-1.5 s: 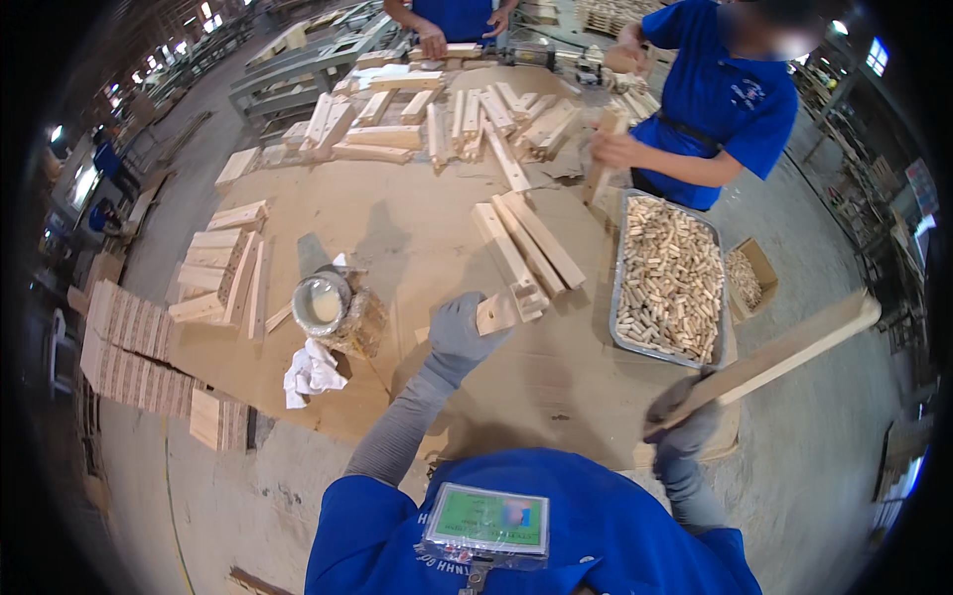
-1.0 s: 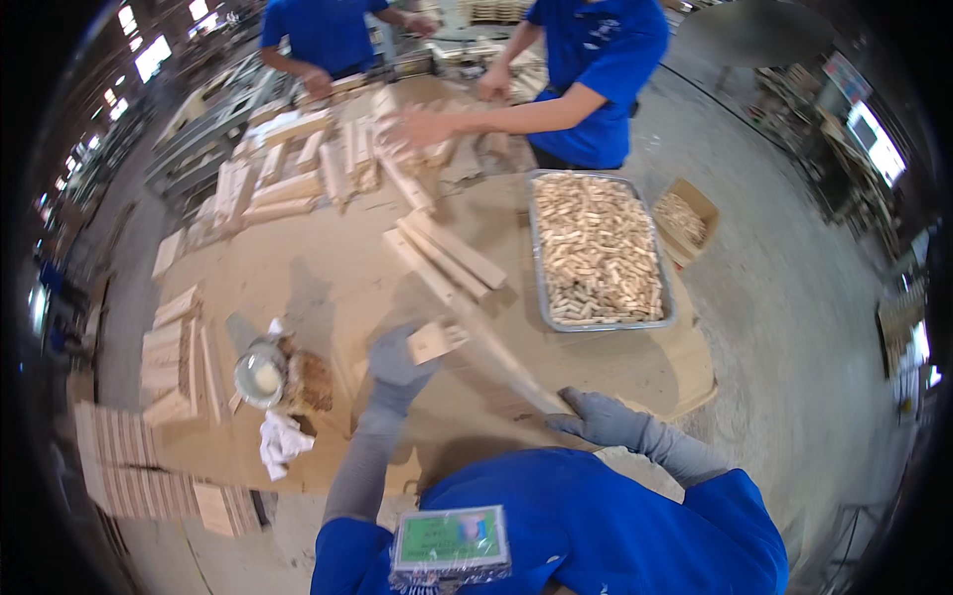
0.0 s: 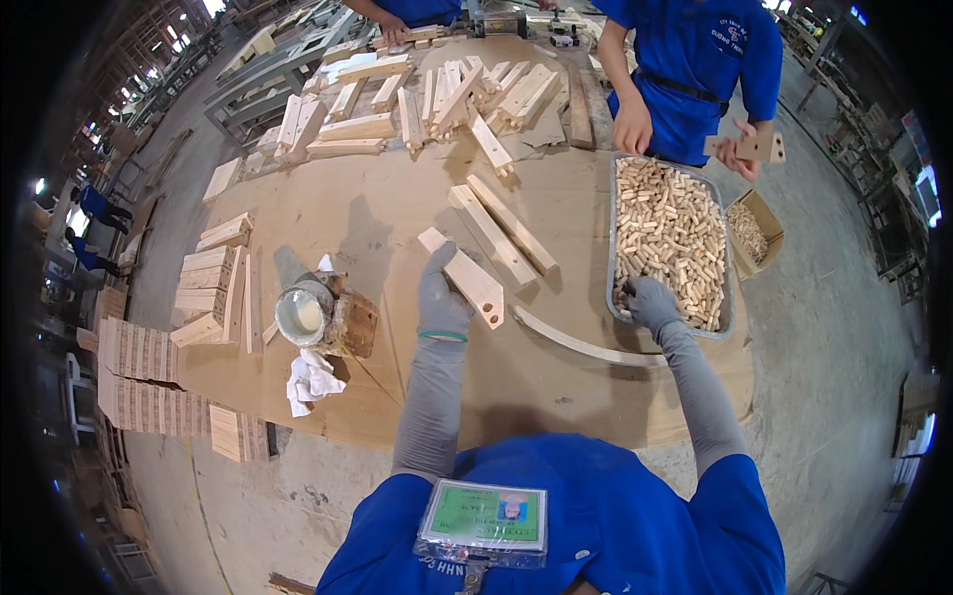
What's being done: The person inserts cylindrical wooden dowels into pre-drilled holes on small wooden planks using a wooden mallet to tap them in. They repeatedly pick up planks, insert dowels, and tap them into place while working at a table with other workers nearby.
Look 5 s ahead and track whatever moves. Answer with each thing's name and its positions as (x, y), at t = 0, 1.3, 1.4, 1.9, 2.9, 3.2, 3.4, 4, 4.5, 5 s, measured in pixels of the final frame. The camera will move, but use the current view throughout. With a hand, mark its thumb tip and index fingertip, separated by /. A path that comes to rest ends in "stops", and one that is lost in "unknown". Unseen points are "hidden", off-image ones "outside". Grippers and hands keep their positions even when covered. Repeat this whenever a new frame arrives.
small drilled wooden plank: (463, 277) (472, 263) (466, 272) (444, 275) (456, 256) (452, 266) (433, 272) (463, 273) (451, 260) (440, 257)
wooden dowel: hidden (550, 332) (537, 332) (509, 321) (536, 322) (525, 320) (488, 303) (512, 316) hidden hidden
wooden dowel: hidden hidden hidden hidden (551, 306) (537, 310) (496, 297) (515, 314) (547, 313) hidden
left hand: (448, 247)/(449, 246) (477, 262)/(464, 240) (457, 259)/(454, 247) (425, 253)/(433, 248) (446, 237)/(435, 229) (438, 248)/(434, 243) (413, 249)/(418, 246) (444, 246)/(451, 248) (436, 240)/(437, 237) (420, 239)/(425, 236)
right hand: (626, 297)/(629, 290) (548, 343)/(543, 345) (542, 346)/(537, 343) (636, 296)/(635, 285) (551, 319)/(559, 314) (535, 328)/(549, 305) (520, 389)/(530, 361) (531, 331)/(526, 318) (543, 322)/(544, 312) (630, 413)/(639, 396)

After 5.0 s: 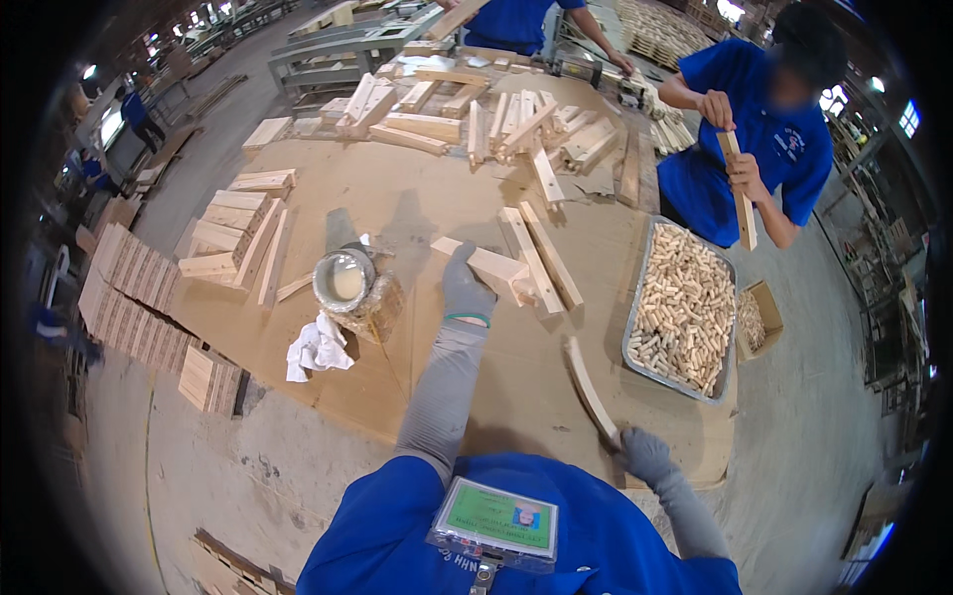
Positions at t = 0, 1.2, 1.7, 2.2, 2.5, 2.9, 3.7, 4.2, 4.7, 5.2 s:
curved wooden mallet stick: (591, 394) (589, 376) (602, 369) (602, 369) (602, 369) (602, 369) (602, 369) (602, 369) (589, 380) (600, 377)
small drilled wooden plank: (482, 266) (513, 263) (496, 281) (507, 287) (517, 282) (500, 268) (498, 292) (514, 305) (512, 296) (477, 285)
wooden dowel: hidden hidden hidden (617, 334) (578, 340) (565, 354) (533, 343) (562, 370) (553, 349) (524, 311)
wooden dowel: hidden hidden hidden hidden hidden hidden (602, 335) (577, 357) (566, 346) (532, 302)
left hand: (469, 244)/(474, 243) (500, 243)/(512, 240) (500, 249)/(498, 253) (507, 246)/(506, 254) (523, 249)/(525, 259) (518, 259)/(522, 255) (483, 260)/(499, 261) (510, 269)/(515, 272) (506, 263)/(507, 272) (456, 256)/(461, 264)
right hand: (615, 456)/(626, 441) (569, 421)/(586, 404) (652, 347)/(654, 338) (615, 345)/(618, 323) (580, 356)/(584, 338) (567, 363)/(563, 354) (605, 348)/(607, 328) (584, 381)/(587, 357) (580, 391)/(601, 356) (613, 454)/(633, 434)

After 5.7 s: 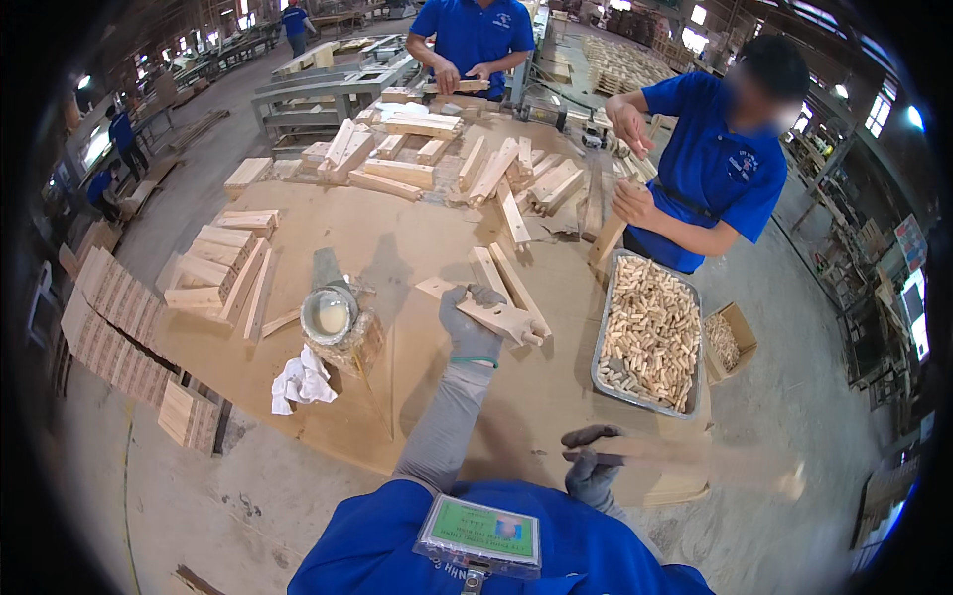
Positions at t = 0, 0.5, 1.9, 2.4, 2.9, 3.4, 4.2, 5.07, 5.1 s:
curved wooden mallet stick: (685, 458) (566, 374) (576, 396) (609, 413) (616, 369) stops
small drilled wooden plank: (479, 309) (470, 314) (531, 182) stops
small drilled wooden plank: (493, 280) (493, 280) (480, 303) (452, 273) (480, 358) (524, 413) (530, 419) (525, 428) (524, 429)
wooden dowel: (532, 339) (520, 374) hidden hidden hidden hidden hidden hidden hidden
wooden dowel: (538, 330) (529, 368) hidden hidden hidden hidden hidden hidden hidden
wooden dowel: hidden hidden hidden hidden hidden (570, 392) (541, 412) stops
left hand: (463, 290)/(471, 296) (481, 312)/(487, 307) (504, 327)/(479, 286) (456, 288)/(469, 282) (510, 387)/(510, 358) (544, 435)/(551, 402) (535, 437)/(537, 404) (526, 449)/(538, 424) (523, 450)/(536, 424)
right hand: (557, 452)/(578, 429) (577, 445)/(597, 428) (588, 476)/(595, 470) (586, 462)/(588, 458) (648, 387)/(650, 383) (584, 397)/(573, 386) (595, 401)/(589, 388) (582, 424)/(585, 405) (580, 427)/(586, 407)

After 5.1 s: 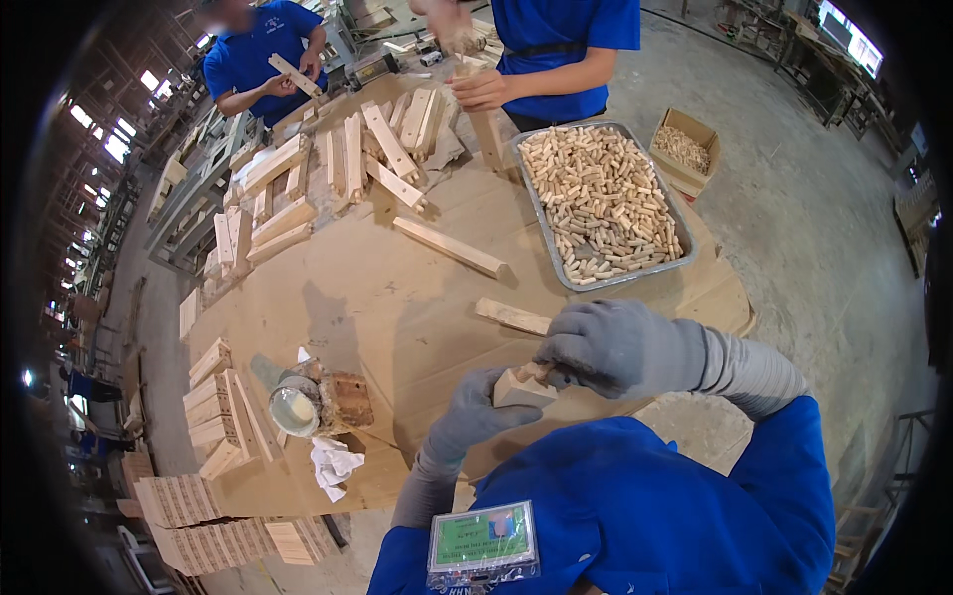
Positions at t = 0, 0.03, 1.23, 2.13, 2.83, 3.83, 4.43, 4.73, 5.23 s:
curved wooden mallet stick: (524, 320) (524, 320) (727, 119) (548, 329) stops
small drilled wooden plank: (521, 390) (521, 391) (471, 357) (413, 315) (409, 339) (397, 348) (401, 334) (410, 336) (406, 328)
wooden dowel: (523, 373) (523, 374) (471, 330) (336, 289) hidden hidden hidden hidden hidden
wooden dowel: (541, 370) (541, 372) (489, 332) (341, 280) hidden hidden hidden hidden hidden
wooden dowel: hidden hidden hidden hidden (497, 365) (449, 372) (494, 364) (500, 362) (507, 357)
left hand: (532, 415)/(528, 382) (531, 415)/(525, 384) (481, 361)/(489, 353) (444, 313)/(442, 304) (436, 329)/(435, 313) (384, 327)/(393, 329) (433, 324)/(432, 311) (427, 325)/(440, 316) (423, 313)/(438, 309)
right hand: (554, 380)/(548, 355) (555, 384)/(549, 356) (711, 293)/(670, 280) (615, 267)/(618, 262) (507, 374)/(507, 361) (578, 252)/(572, 247) (515, 356)/(519, 348) (518, 347)/(518, 344) (524, 346)/(523, 340)

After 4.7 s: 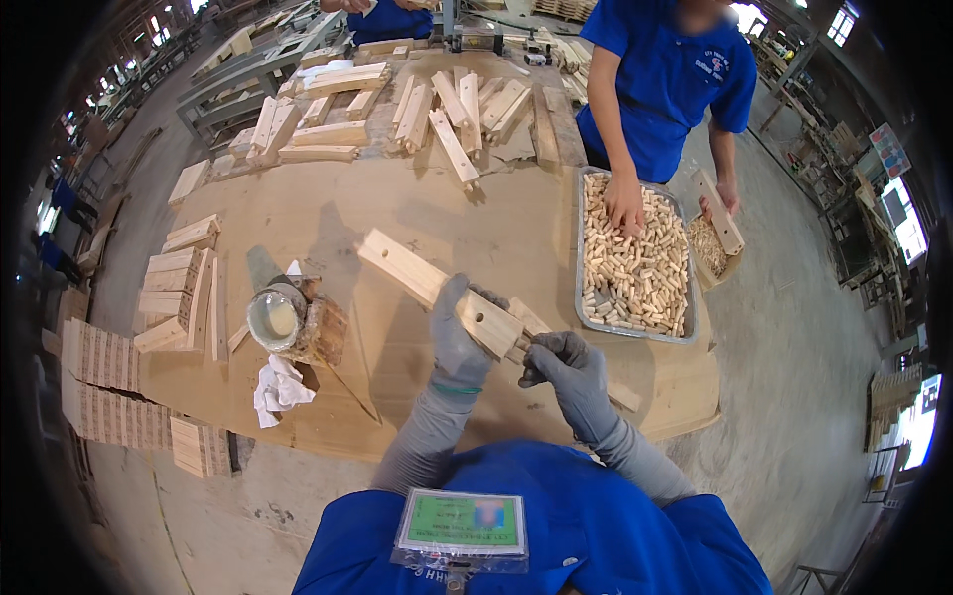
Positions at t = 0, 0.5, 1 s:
left hand: (464, 290)/(476, 288) (463, 278)/(476, 281) (455, 268)/(465, 269)
right hand: (535, 349)/(533, 346) (539, 350)/(538, 345) (558, 349)/(560, 316)

